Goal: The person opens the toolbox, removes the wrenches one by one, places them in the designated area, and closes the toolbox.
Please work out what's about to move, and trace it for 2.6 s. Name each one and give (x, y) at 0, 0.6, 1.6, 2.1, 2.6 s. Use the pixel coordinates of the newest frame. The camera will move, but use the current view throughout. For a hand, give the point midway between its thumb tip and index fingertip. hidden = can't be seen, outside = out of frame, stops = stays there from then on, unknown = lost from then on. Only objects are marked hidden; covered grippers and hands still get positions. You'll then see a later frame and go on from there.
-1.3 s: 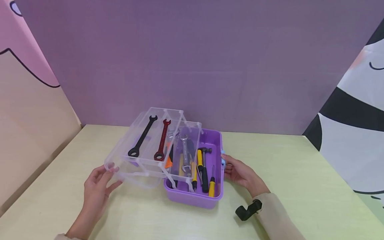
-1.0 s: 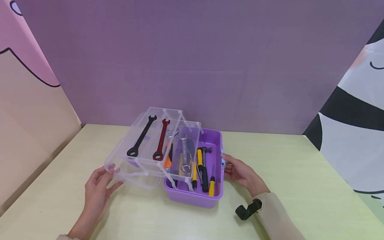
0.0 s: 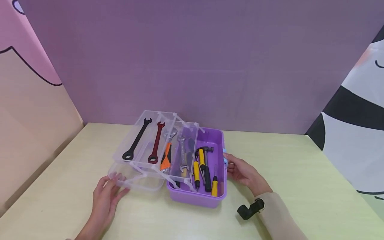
right hand: (228, 157) (227, 157) (232, 144) (219, 135) (202, 134)

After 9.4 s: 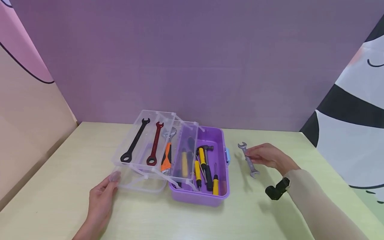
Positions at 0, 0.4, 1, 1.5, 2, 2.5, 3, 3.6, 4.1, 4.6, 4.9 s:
right hand: (249, 152) (248, 152) (249, 156) (249, 159) (250, 159) (251, 160) (251, 160) (250, 152) (242, 139) (230, 132) (223, 131)

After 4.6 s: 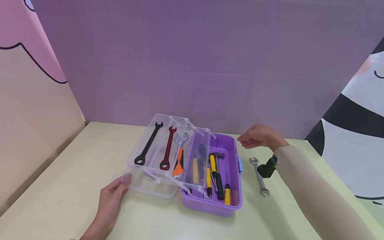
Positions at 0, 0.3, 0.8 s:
right hand: (243, 140) (235, 138) (222, 136)

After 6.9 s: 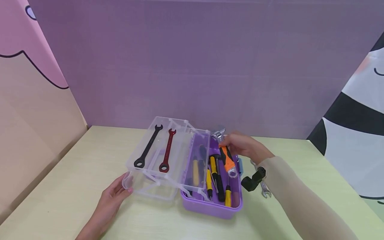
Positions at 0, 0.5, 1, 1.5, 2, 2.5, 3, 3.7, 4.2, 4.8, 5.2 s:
orange-handled adjustable wrench: (225, 153) (234, 157) (242, 161) (253, 164) (262, 170) (273, 175) (279, 181) stops
right hand: (224, 145) (234, 149) (241, 153) (251, 156) (262, 161) (271, 167) (278, 173) (278, 174) (280, 175) stops

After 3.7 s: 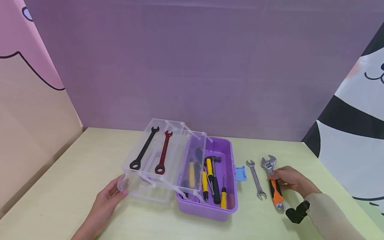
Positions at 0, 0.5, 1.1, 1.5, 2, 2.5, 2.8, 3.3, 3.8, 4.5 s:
right hand: (274, 176) (275, 177) (277, 177) (278, 177) (277, 175) (270, 166) (260, 159) (245, 151) (228, 142) (209, 139)

